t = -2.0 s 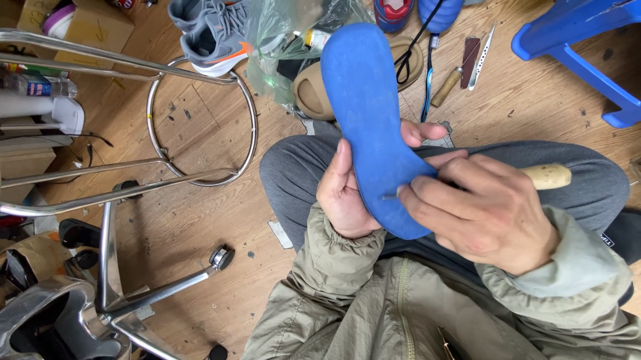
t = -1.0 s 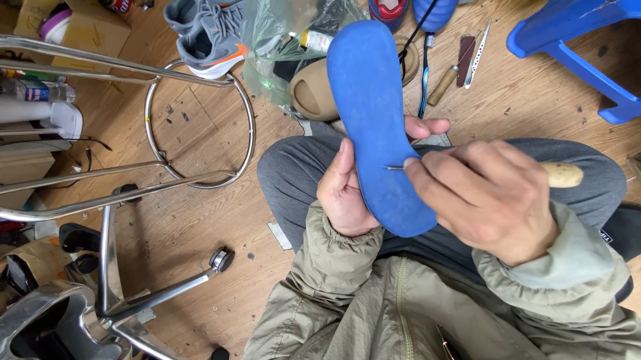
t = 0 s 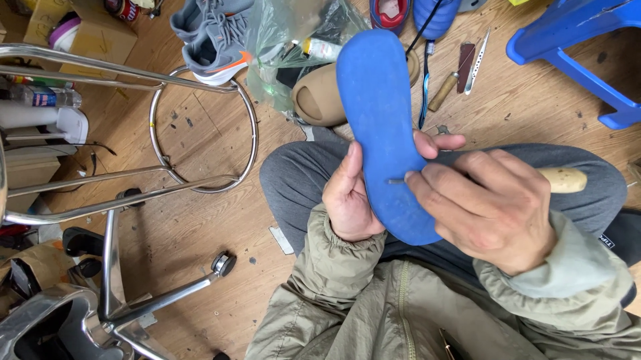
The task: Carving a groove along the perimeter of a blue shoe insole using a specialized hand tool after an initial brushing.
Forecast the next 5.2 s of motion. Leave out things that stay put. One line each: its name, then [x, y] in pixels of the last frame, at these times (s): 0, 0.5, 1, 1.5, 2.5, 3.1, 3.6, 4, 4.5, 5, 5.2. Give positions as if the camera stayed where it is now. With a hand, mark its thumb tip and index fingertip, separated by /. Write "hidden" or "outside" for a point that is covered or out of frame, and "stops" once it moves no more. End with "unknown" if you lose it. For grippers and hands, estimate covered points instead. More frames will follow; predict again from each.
blue shoe insole: [384, 137] [390, 137] [392, 137] [388, 138] [382, 135] [369, 135] [362, 139] [362, 140] [362, 140] [363, 142] [364, 145]
wooden-handled grooving tool: [493, 181] [495, 188] [503, 194] [495, 197] [466, 204] [450, 204] [445, 214] [443, 212] [443, 209] [440, 212] [439, 215]
left hand: [359, 144]/[428, 146] [364, 146]/[436, 148] [367, 147]/[436, 142] [364, 147]/[430, 140] [348, 147]/[418, 121] [343, 146]/[420, 133] [335, 154]/[413, 139] [340, 160]/[418, 144] [343, 165]/[419, 149] [343, 172]/[420, 153] [344, 171]/[421, 155]
right hand: [424, 180]/[411, 177] [430, 195]/[413, 186] [435, 184]/[419, 179] [429, 191]/[414, 182] [421, 201]/[408, 183] [412, 179]/[408, 176] [407, 198]/[401, 186] [404, 193]/[398, 185] [405, 193]/[399, 188] [404, 191]/[398, 185] [403, 195]/[395, 189]

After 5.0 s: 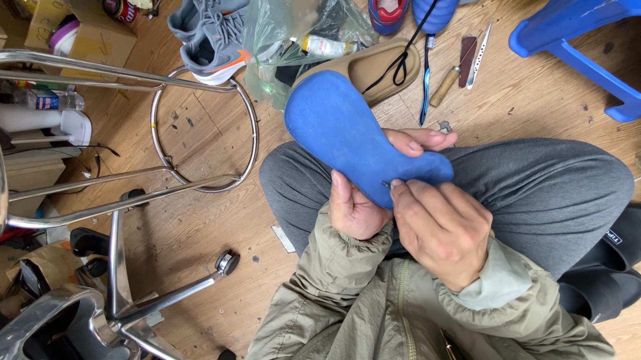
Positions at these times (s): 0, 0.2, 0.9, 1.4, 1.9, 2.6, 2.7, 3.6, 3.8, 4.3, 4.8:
blue shoe insole: [357, 143] [358, 146] [368, 150] [372, 144] [384, 147] [387, 143] [388, 148] [396, 141] [381, 137] [405, 146] [421, 147]
wooden-handled grooving tool: [439, 212] [437, 216] [444, 213] [452, 212] [474, 202] [498, 198] [520, 189] [562, 178] [511, 145] [553, 207] [569, 219]
left hand: [337, 174]/[415, 154] [338, 173]/[417, 156] [344, 179]/[435, 170] [343, 167]/[422, 155] [352, 155]/[423, 146] [361, 152]/[420, 140] [412, 177]/[412, 145] [436, 174]/[420, 149] [416, 153]/[402, 132] [445, 176]/[430, 156] [378, 143]/[429, 130]
right hand: [402, 191]/[395, 185] [401, 195]/[392, 189] [410, 190]/[406, 189] [413, 199]/[399, 195] [424, 204]/[399, 195] [437, 188]/[424, 185] [458, 179]/[438, 170] [482, 179]/[456, 158] [567, 265]/[577, 257] [451, 182]/[457, 171] [463, 201]/[469, 191]

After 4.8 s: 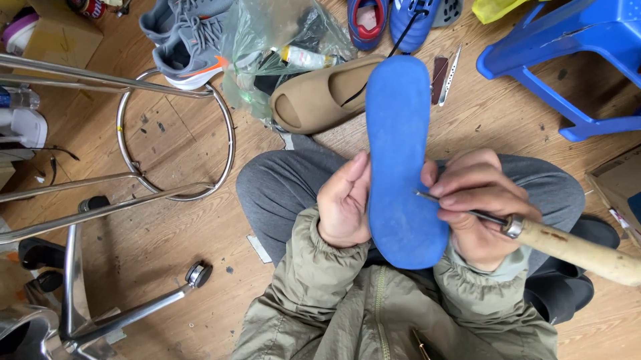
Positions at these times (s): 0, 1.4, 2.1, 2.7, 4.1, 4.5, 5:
wooden-handled grooving tool: [531, 233] [476, 268] [469, 264] [468, 260] [468, 256] [483, 250] [491, 250]
left hand: [358, 158]/[406, 147] [371, 166]/[401, 167] [369, 167]/[397, 170] [365, 169]/[396, 174] [362, 171]/[391, 171] [367, 179]/[393, 176] [367, 178]/[398, 170]
right hand: [438, 216]/[443, 206] [404, 229]/[416, 233] [406, 226]/[416, 230] [404, 225]/[415, 232] [406, 219]/[415, 226] [422, 206]/[435, 212] [422, 206]/[438, 212]

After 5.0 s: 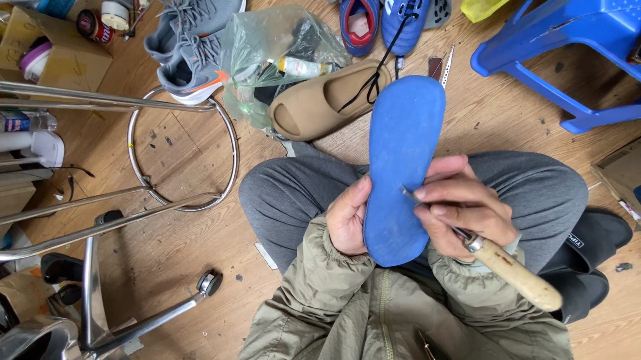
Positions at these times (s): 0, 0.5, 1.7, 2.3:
right hand: [415, 207]/[430, 213] [416, 210]/[431, 213] [424, 214]/[442, 221] [418, 214]/[435, 220]

